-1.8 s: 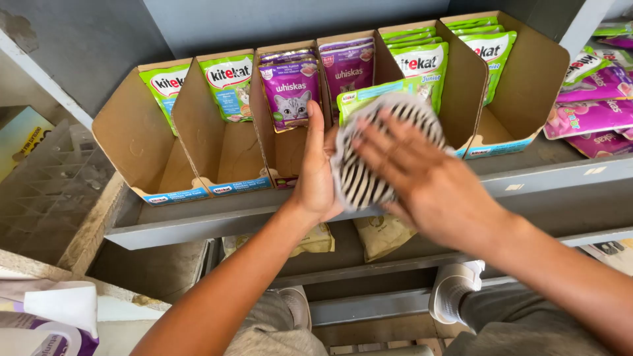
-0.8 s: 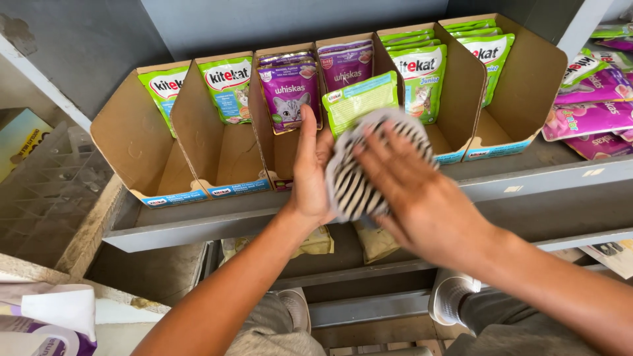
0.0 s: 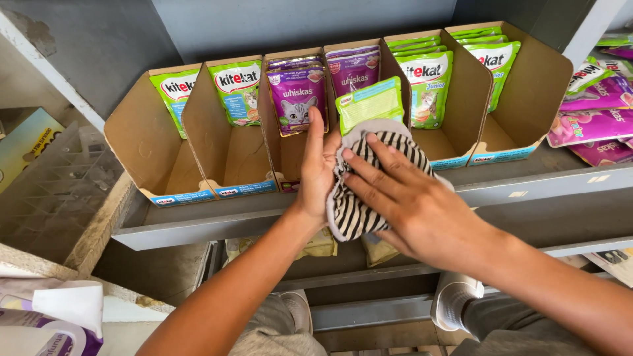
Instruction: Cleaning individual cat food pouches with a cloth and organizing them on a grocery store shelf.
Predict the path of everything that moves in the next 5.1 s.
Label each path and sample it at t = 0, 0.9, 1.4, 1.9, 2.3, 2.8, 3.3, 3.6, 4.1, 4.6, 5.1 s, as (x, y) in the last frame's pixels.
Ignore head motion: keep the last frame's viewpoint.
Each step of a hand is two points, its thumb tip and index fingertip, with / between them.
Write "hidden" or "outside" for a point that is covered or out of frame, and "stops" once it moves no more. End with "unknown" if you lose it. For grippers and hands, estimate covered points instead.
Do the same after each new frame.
black-and-white striped cloth: (381, 180) (393, 169) (388, 180) (389, 185) (440, 129) (394, 160) (377, 173) (384, 167) (404, 139) (414, 162) (486, 150)
green Kitekat Junior pouch: (374, 124) (351, 111) (337, 110) (340, 111) (348, 118) (362, 113) (375, 124) (383, 124) (374, 145) (382, 116) (441, 114)
left hand: (307, 118)/(376, 117) (326, 108)/(381, 93) (303, 106)/(358, 83) (307, 106)/(356, 79) (316, 108)/(363, 83) (293, 113)/(374, 103) (306, 121)/(388, 133) (317, 120)/(390, 120) (313, 120)/(395, 112) (323, 114)/(406, 76) (417, 118)/(416, 38)
right hand: (378, 230)/(350, 175) (389, 220)/(372, 156) (388, 228)/(363, 160) (394, 235)/(363, 169) (442, 164)/(441, 96) (400, 210)/(371, 146) (387, 219)/(354, 159) (391, 216)/(357, 151) (395, 189)/(382, 119) (385, 196)/(410, 109) (462, 159)/(458, 150)

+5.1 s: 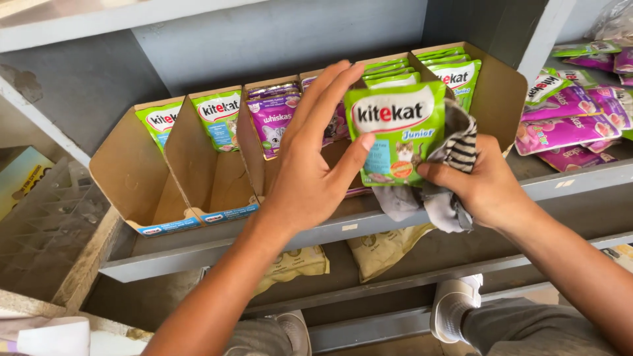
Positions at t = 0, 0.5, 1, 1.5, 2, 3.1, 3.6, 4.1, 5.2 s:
black-and-white striped cloth: (447, 163) (532, 126) (459, 181) (461, 186) (452, 189) (424, 179) (416, 179) (482, 196) (455, 166)
green Kitekat Junior pouch: (398, 133) (463, 43) (501, 28) (456, 83) (454, 101) (450, 96) (446, 92) (481, 93) (481, 93)
left hand: (370, 140)/(359, 72) (454, 38)/outside (492, 21)/outside (453, 72)/(453, 43) (448, 69)/(450, 62) (488, 141)/(460, 130) (481, 149)/(459, 119) (572, 86)/(568, 89) outside/(569, 90)
right hand: (426, 172)/(422, 164) (511, 137)/(514, 106) (441, 216)/(438, 156) (425, 215)/(435, 163) (426, 221)/(430, 165) (435, 230)/(444, 191) (441, 230)/(439, 187) (432, 237)/(437, 190) (457, 224)/(457, 190)

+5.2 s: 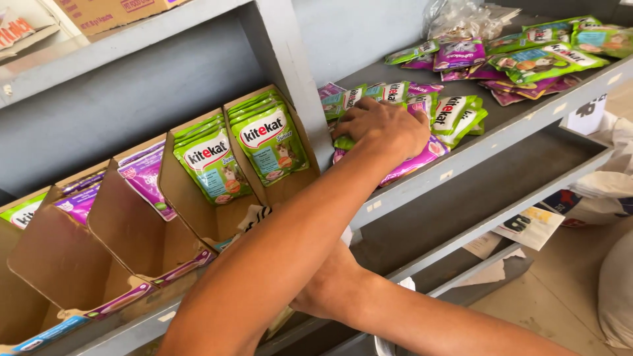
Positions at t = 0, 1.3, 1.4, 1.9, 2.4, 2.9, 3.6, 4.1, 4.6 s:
black-and-white striped cloth: (259, 222) (291, 257) (288, 259) (257, 245) (245, 175) (123, 240) (150, 232) (144, 257) (146, 234)
green Kitekat Junior pouch: (351, 111) (394, 140) (397, 137) (263, 110) (184, 210) (142, 238) (166, 237) (178, 232) (168, 233)
left hand: (414, 109)/(375, 110) (387, 146)/(369, 132) (393, 147)/(376, 111) (244, 122)/(245, 93) (140, 228)/(167, 208) (55, 249)/(109, 219) (82, 254)/(144, 224) (89, 247)/(149, 217) (73, 252)/(149, 207)
right hand: (274, 279)/(264, 245) (281, 291)/(264, 237) (282, 289)/(268, 240) (254, 256)/(254, 220) (256, 180)/(251, 147) (133, 278)/(101, 223) (160, 276)/(125, 221) (156, 310)/(106, 264) (149, 267)/(121, 218)

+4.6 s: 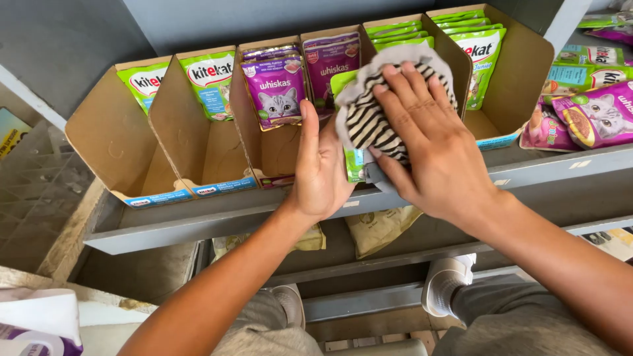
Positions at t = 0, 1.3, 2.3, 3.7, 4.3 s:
black-and-white striped cloth: (394, 111) (391, 121) (393, 128) (381, 137) (392, 122)
green Kitekat Junior pouch: (364, 124) (367, 127) (366, 123) (368, 119) (371, 135)
left hand: (302, 109)/(380, 85) (306, 111)/(379, 94) (309, 109)/(372, 97) (301, 110)/(375, 101) (310, 114)/(382, 98)
right hand: (372, 149)/(378, 84) (376, 159)/(380, 93) (376, 166)/(379, 106) (372, 191)/(359, 123) (376, 167)/(372, 105)

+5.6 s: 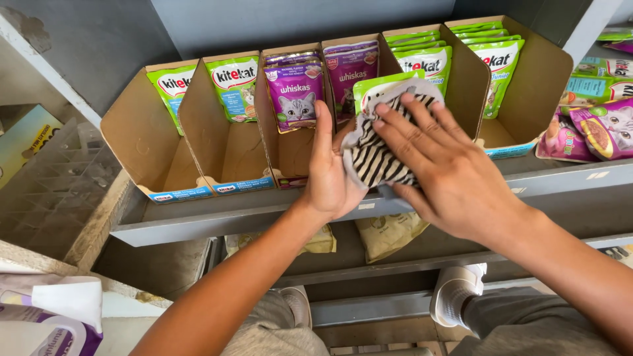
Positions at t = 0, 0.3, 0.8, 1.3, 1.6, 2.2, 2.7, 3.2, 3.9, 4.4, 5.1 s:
black-and-white striped cloth: (391, 136) (397, 135) (385, 166) (406, 132) (403, 136) (391, 151) (424, 114) (396, 154) (401, 143) (388, 171) (388, 167)
green Kitekat Junior pouch: (391, 121) (393, 122) (373, 111) (372, 115) (377, 117) (373, 116) (387, 127) (385, 125) (381, 119) (372, 109) (372, 114)
left hand: (318, 109)/(395, 103) (318, 110)/(393, 108) (337, 120)/(372, 119) (324, 108)/(381, 90) (320, 109)/(384, 100) (313, 113)/(376, 113) (329, 110)/(402, 103) (321, 110)/(395, 111) (312, 112)/(387, 111) (325, 113)/(373, 105) (314, 114)/(380, 107)
right hand: (391, 187)/(379, 119) (391, 183)/(381, 119) (394, 213)/(364, 154) (399, 178)/(392, 113) (398, 180)/(389, 119) (396, 196)/(375, 131) (416, 152)/(420, 91) (402, 204)/(370, 147) (393, 195)/(381, 127) (387, 220)/(366, 159) (390, 214)/(368, 149)

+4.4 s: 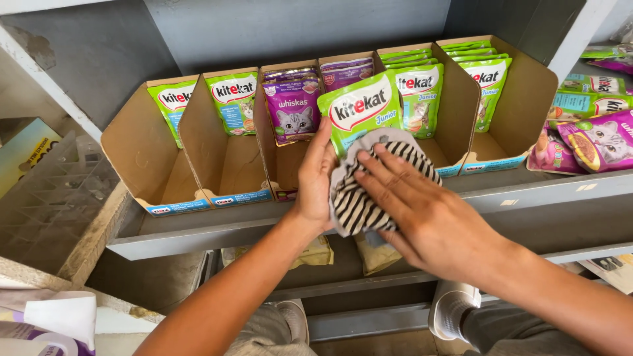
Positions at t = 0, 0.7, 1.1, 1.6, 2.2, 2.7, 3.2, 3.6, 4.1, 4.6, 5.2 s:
black-and-white striped cloth: (382, 183) (383, 179) (395, 159) (388, 173) (391, 166) (386, 167) (388, 170) (379, 182) (395, 158) (379, 176) (419, 137)
green Kitekat Junior pouch: (367, 124) (367, 128) (367, 126) (370, 130) (374, 129) (361, 120) (355, 118) (357, 119) (358, 122) (364, 122) (351, 120)
left hand: (322, 127)/(368, 119) (310, 127)/(374, 121) (314, 125)/(372, 114) (314, 129)/(377, 128) (304, 127)/(375, 137) (297, 123)/(367, 114) (294, 123)/(366, 112) (294, 123)/(364, 111) (301, 121)/(368, 106) (298, 122)/(372, 115) (323, 121)/(362, 106)
right hand: (382, 231)/(361, 171) (384, 225)/(363, 161) (392, 203)/(379, 144) (391, 223)/(364, 160) (391, 216)/(363, 156) (393, 214)/(362, 159) (386, 221)/(370, 159) (384, 230)/(361, 170) (391, 204)/(383, 143) (388, 222)/(357, 164) (422, 159)/(419, 108)

